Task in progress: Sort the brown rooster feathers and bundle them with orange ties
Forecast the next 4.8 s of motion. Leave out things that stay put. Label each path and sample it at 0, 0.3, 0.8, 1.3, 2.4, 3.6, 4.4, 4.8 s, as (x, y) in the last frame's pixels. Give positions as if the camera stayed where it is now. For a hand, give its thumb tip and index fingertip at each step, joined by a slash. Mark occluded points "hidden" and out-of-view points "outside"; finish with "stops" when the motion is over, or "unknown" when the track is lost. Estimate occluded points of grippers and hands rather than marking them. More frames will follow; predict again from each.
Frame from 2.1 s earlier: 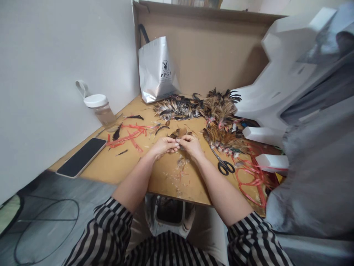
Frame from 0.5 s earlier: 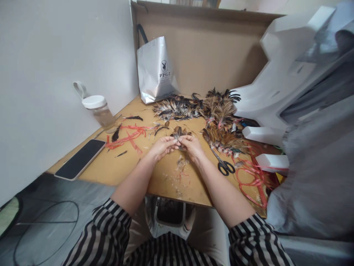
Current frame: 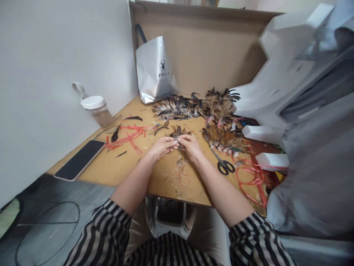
small bunch of brown rooster feathers: (177, 134) (178, 134) (171, 131) (165, 129) (175, 135) (176, 134) stops
left hand: (178, 143)/(178, 143) (179, 144)/(179, 144) (175, 139)/(174, 139) (171, 135)/(169, 136) (174, 142)/(175, 141) (176, 141)/(174, 143) (177, 143)/(175, 145) (177, 143)/(174, 145)
right hand: (178, 139)/(179, 139) (178, 139)/(179, 140) (181, 139)/(181, 139) (179, 147)/(179, 149) (181, 140)/(182, 142) (178, 143)/(179, 146) stops

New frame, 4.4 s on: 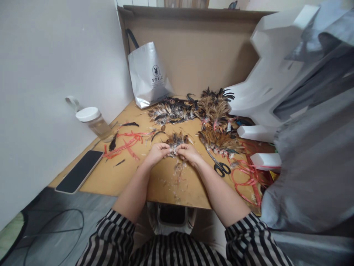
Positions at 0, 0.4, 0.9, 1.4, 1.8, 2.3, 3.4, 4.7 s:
small bunch of brown rooster feathers: (174, 142) (175, 141) (175, 142) (165, 135) (172, 140) stops

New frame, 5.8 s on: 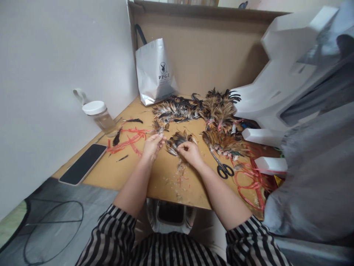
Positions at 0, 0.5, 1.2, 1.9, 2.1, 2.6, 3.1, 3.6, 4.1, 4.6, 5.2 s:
small bunch of brown rooster feathers: (160, 129) (158, 132) (168, 135) (170, 135) (168, 134) (170, 135) (172, 136) (176, 139) (169, 134) (173, 136) (174, 137)
left hand: (164, 135)/(164, 135) (163, 138)/(163, 138) (172, 145)/(172, 145) (173, 145)/(173, 145) (173, 144)/(172, 144) (174, 144)/(173, 146) (174, 145)/(174, 146) (177, 149)/(177, 149) (174, 146)/(174, 145) stops

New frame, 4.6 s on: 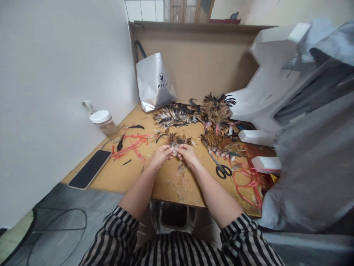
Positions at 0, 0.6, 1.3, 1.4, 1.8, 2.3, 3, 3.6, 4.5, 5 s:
small bunch of brown rooster feathers: (173, 140) (173, 141) (174, 141) (174, 141) (175, 142) (176, 142) (177, 141) (161, 136) (166, 140) (170, 141)
left hand: (175, 149)/(174, 150) (174, 148)/(173, 150) (175, 150)/(176, 151) (175, 150)/(176, 151) (176, 152)/(175, 153) (176, 152)/(176, 154) (178, 153)/(177, 156) (167, 144)/(167, 144) (172, 148)/(173, 149) (175, 150)/(175, 152)

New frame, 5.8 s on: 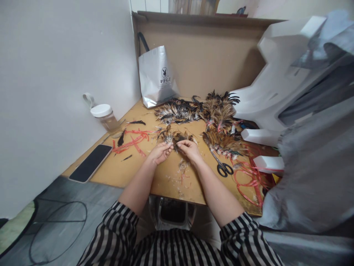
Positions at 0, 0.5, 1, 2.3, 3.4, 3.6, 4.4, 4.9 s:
left hand: (171, 145)/(172, 144) (174, 147)/(175, 148) (176, 148)/(177, 149) (178, 147)/(179, 148) (178, 147)/(178, 150) (177, 147)/(177, 150) (170, 142)/(170, 143) (170, 142)/(171, 141)
right hand: (178, 145)/(177, 144) (176, 145)/(175, 151) (178, 144)/(178, 148) (180, 142)/(181, 142) (178, 144)/(178, 144) (178, 144)/(177, 144) (178, 150)/(177, 152) (175, 150)/(175, 152)

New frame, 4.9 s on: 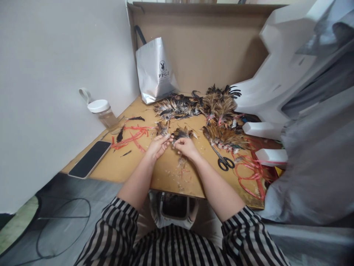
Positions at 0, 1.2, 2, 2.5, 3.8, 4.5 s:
small bunch of brown rooster feathers: (163, 129) (172, 133) (176, 135) (178, 136) (178, 134) (164, 129)
left hand: (169, 137)/(170, 136) (175, 142)/(176, 143) (178, 145)/(177, 148) (179, 148)/(177, 151) (178, 146)/(178, 148) (169, 136)/(169, 138)
right hand: (174, 145)/(174, 146) (177, 139)/(179, 140) (175, 141)/(179, 144) (175, 143)/(181, 146) (175, 140)/(180, 144) (182, 143)/(181, 145)

